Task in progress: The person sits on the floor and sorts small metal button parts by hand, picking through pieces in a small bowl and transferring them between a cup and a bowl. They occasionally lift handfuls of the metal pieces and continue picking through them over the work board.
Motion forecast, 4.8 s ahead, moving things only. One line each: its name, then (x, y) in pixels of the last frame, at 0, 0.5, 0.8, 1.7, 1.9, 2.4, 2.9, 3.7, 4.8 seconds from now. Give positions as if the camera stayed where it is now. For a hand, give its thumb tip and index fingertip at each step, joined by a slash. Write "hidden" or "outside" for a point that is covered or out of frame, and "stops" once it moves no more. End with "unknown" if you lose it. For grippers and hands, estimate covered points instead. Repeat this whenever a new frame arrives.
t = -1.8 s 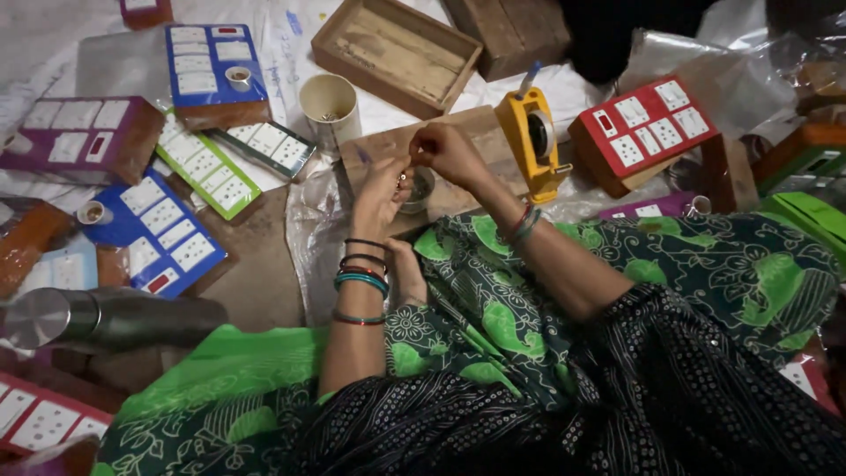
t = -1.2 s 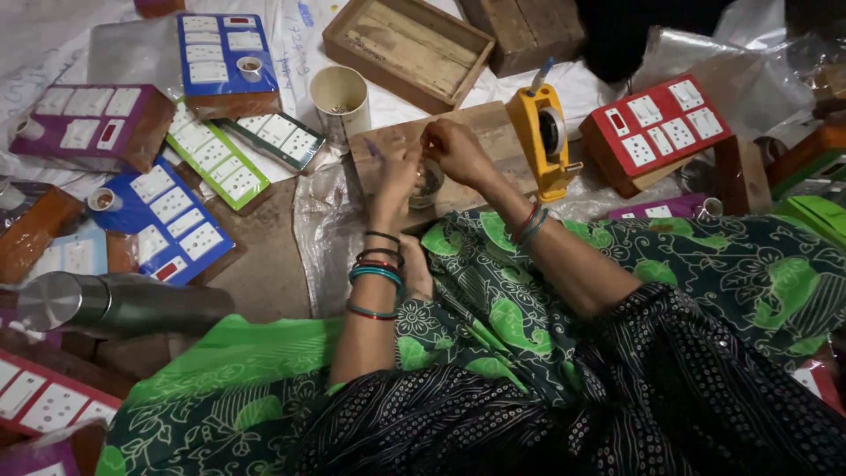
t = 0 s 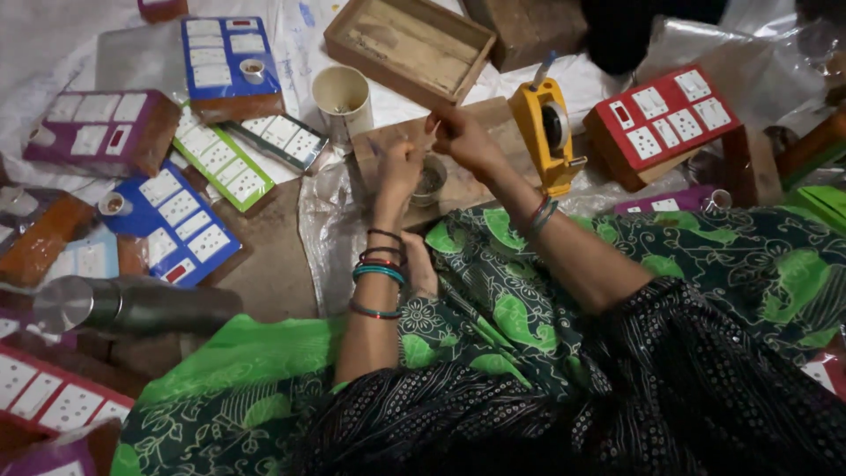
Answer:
handful of small metal pieces: hidden hidden hidden (388, 162) (387, 164) hidden hidden hidden (406, 153)
left hand: (422, 142)/(422, 147) (422, 140)/(420, 142) (412, 145)/(410, 147) (403, 151)/(400, 155) (403, 153)/(400, 156) (415, 140)/(409, 142) (417, 136)/(404, 143) (392, 172)/(391, 183) (390, 129)/(405, 135)
right hand: (430, 153)/(426, 134) (426, 158)/(417, 142) (423, 161)/(410, 143) (411, 167)/(406, 146) (416, 154)/(410, 138) (410, 167)/(395, 150) (410, 147)/(412, 143) (400, 172)/(394, 160) (611, 336)/(595, 356)

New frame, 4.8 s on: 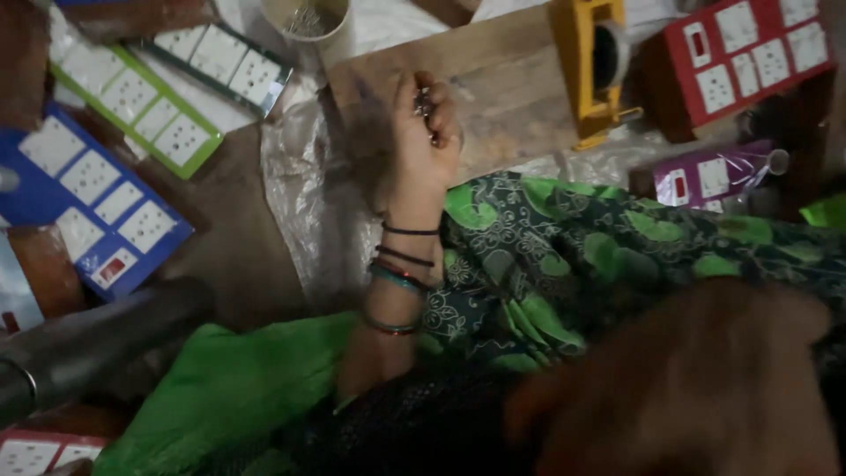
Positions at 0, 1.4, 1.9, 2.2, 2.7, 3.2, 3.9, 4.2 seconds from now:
small white cup of metal pieces: (460, 174) (460, 174) (460, 174) (460, 174) (460, 174) (443, 146) (419, 144) (423, 150)
handful of small metal pieces: (424, 106) (381, 80) outside (310, 77) (349, 76) (351, 158) (331, 243) (387, 164)
left hand: (406, 72)/(425, 82) (336, 6)/outside outside outside outside (345, 120)/(367, 116) (337, 195)/(352, 183) (387, 125)/(398, 115)
right hand: (718, 467)/(682, 458) (478, 231)/(498, 225) (480, 275)/(481, 256) (448, 295)/(443, 280) (438, 301)/(424, 297) (407, 167)/(401, 153) (403, 169)/(405, 140) (415, 184)/(415, 154)

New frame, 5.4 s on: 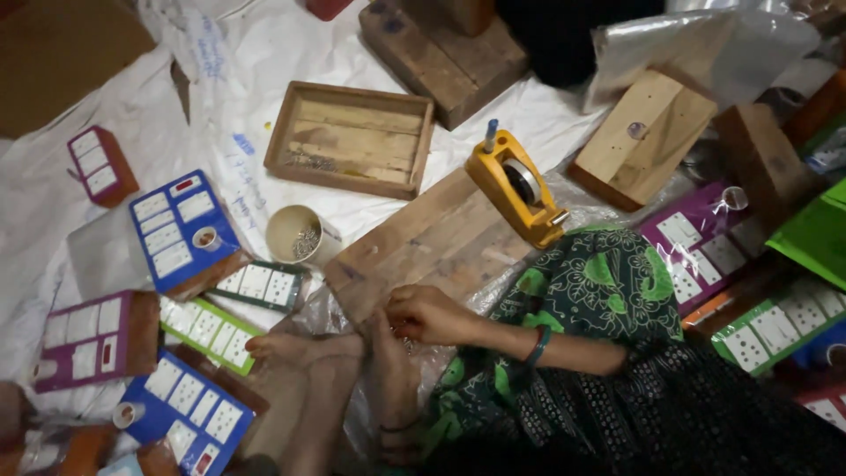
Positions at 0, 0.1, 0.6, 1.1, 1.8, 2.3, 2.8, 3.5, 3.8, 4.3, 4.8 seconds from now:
handful of small metal pieces: (403, 337) (412, 341) (410, 318) (385, 313) (382, 322) (379, 322) (373, 324) (397, 329) (409, 323) (407, 328) (403, 328)
left hand: (375, 310)/(388, 304) (382, 305)/(399, 297) (402, 291)/(412, 291) (396, 306)/(403, 305) (393, 308)/(399, 310) (395, 307)/(397, 313) (387, 309)/(394, 313) (389, 303)/(396, 290) (386, 296)/(405, 285) (381, 296)/(404, 294) (395, 296)/(401, 302)
right hand: (401, 333)/(397, 323) (400, 327)/(395, 318) (414, 289)/(415, 283) (416, 302)/(401, 295) (417, 292)/(407, 286) (411, 309)/(395, 301) (403, 291)/(400, 283) (410, 299)/(401, 286) (399, 312)/(389, 299) (395, 312)/(385, 300) (399, 290)/(399, 286)

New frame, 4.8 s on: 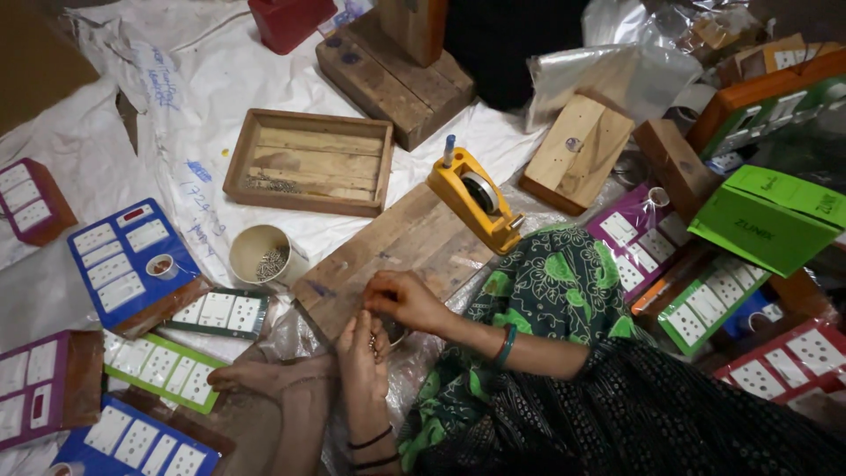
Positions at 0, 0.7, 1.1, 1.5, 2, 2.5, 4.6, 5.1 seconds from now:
handful of small metal pieces: (374, 345) (360, 335) (359, 337) (355, 337) (368, 328) (364, 326) (345, 327) (381, 319)
left hand: (364, 313)/(370, 319) (370, 317)/(375, 323) (369, 318)/(374, 326) (368, 320)/(374, 326) (377, 312)/(382, 317) (376, 308)/(381, 313) (311, 319)/(327, 316) (418, 311)/(414, 288)
right hand: (369, 304)/(368, 301) (384, 312)/(375, 308) (387, 304)/(380, 296) (382, 314)/(378, 301) (388, 311)/(379, 306) (391, 305)/(382, 296) (307, 242)/(296, 240) (404, 301)/(381, 310)

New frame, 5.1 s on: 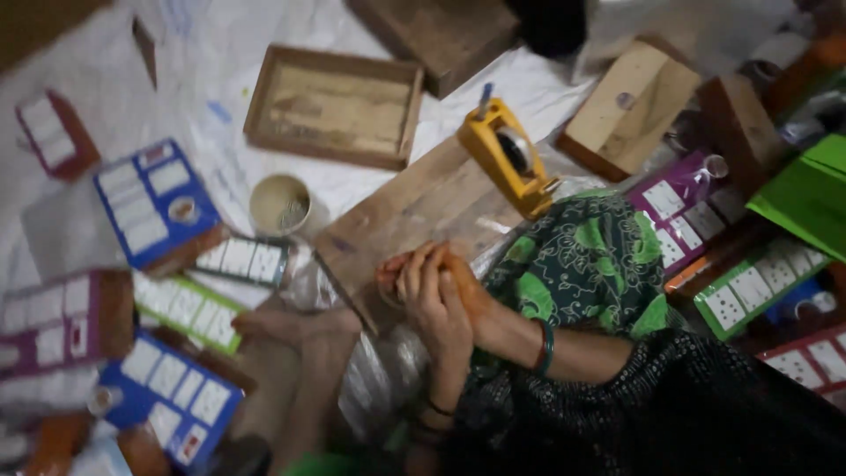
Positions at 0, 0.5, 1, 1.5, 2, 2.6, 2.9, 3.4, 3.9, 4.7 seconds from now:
handful of small metal pieces: (402, 275) (435, 270) (464, 265) (478, 263) (482, 255) (499, 245) (533, 239) (514, 247) (529, 180) (473, 235)
left hand: (442, 272)/(438, 248) (486, 258)/(478, 220) (363, 311)/(355, 270) (357, 306)/(346, 279) (348, 305)/(340, 285) (405, 257)/(405, 237) (629, 349)/(644, 328) (668, 409)/(677, 397) (452, 207)/(464, 213) (466, 245)/(480, 253)
right hand: (426, 259)/(402, 267) (445, 274)/(415, 264) (447, 271)/(443, 256) (466, 251)/(462, 247) (470, 243)/(465, 241) (488, 256)/(484, 252) (526, 243)/(512, 240) (519, 245)/(507, 238) (526, 143)/(518, 163) (464, 196)/(460, 228)

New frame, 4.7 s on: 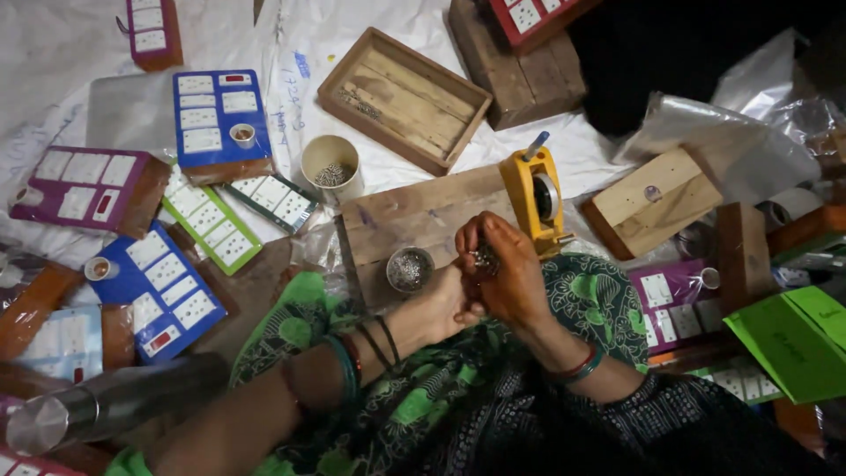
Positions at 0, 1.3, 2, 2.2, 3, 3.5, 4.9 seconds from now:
handful of small metal pieces: (484, 258) (465, 269) (447, 277) (444, 274) (453, 268) stops
left hand: (468, 268)/(478, 279) (471, 236)/(489, 254) (459, 243)/(464, 275) (454, 243)/(458, 270) (463, 238)/(466, 265) stops

